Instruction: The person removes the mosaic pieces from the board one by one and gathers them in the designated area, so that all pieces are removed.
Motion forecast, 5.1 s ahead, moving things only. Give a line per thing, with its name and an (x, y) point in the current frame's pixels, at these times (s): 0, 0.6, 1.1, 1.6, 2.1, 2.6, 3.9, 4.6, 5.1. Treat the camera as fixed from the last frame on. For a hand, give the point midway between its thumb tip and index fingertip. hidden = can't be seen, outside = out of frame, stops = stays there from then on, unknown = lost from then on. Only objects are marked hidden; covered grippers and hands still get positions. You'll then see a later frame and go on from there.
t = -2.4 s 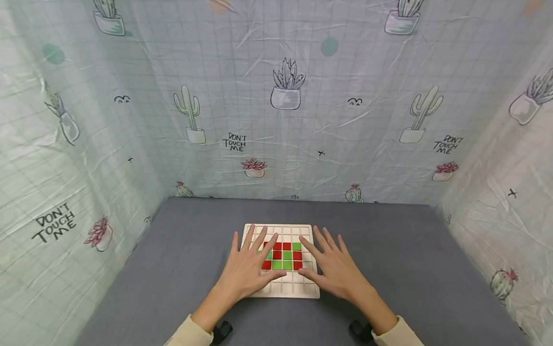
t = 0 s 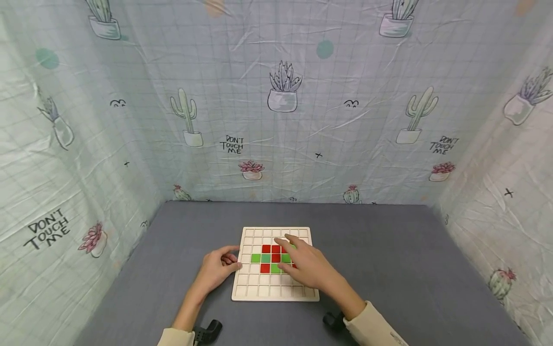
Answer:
right hand: (274, 253) (262, 248) (257, 249) (251, 255) (253, 258) (253, 258) (252, 257) (253, 252) (252, 253)

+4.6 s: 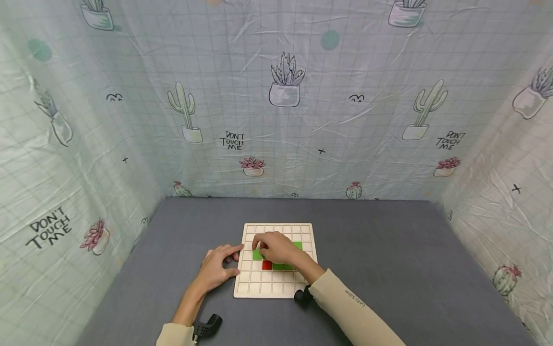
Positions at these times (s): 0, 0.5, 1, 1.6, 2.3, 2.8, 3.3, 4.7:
light green square tile: (257, 255) (257, 254) (261, 251) (278, 244) (299, 241) (316, 239) (326, 235) (330, 232)
right hand: (254, 251) (253, 251) (258, 249) (275, 242) (297, 238) (315, 237) (325, 232) (328, 232)

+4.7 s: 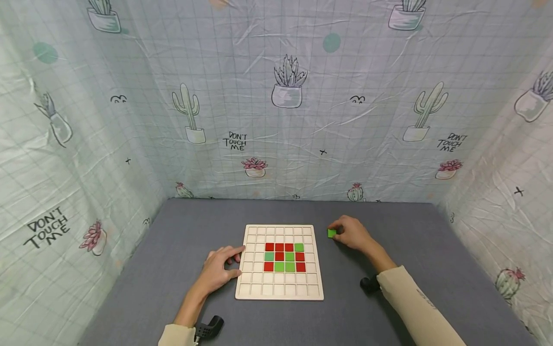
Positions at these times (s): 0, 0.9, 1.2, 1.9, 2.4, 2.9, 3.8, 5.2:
right hand: (330, 234) (331, 235) (331, 235) (331, 236) (331, 235) (324, 228) (274, 240) (266, 249)

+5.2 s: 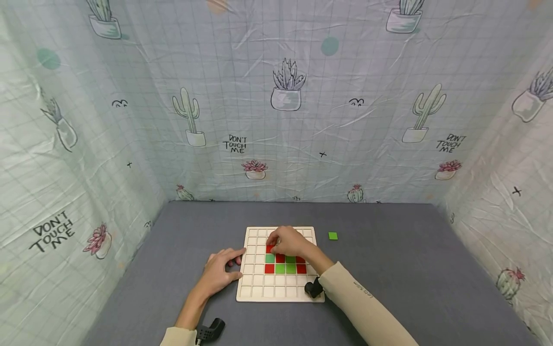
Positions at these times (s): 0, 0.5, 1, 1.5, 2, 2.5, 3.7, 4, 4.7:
red square tile: (270, 249) (270, 249) (271, 249) (278, 242) (295, 235) (312, 233) (342, 235) (346, 236) (348, 238)
right hand: (267, 251) (268, 250) (268, 246) (275, 239) (293, 233) (311, 230) (341, 232) (345, 233) (348, 236)

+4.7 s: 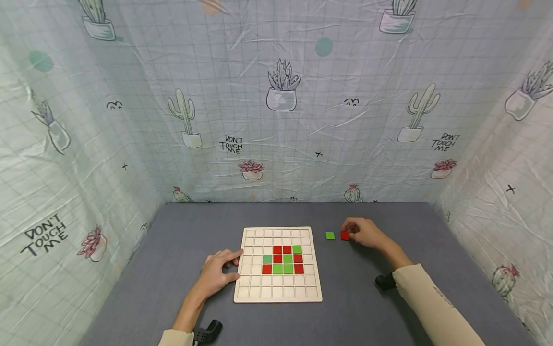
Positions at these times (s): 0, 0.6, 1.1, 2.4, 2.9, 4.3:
right hand: (344, 234) (344, 236) (344, 237) (344, 237) (336, 234) (281, 241)

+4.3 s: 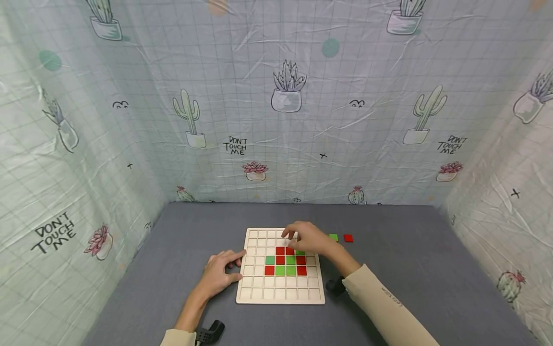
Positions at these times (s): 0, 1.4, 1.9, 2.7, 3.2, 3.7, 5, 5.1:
teal green square tile: (270, 260) (269, 260) (269, 260) (270, 260) (270, 260) (270, 261) (281, 252) (285, 250)
right hand: (284, 242) (267, 260) (267, 262) (267, 262) (267, 263) (267, 262) (278, 249) (283, 247)

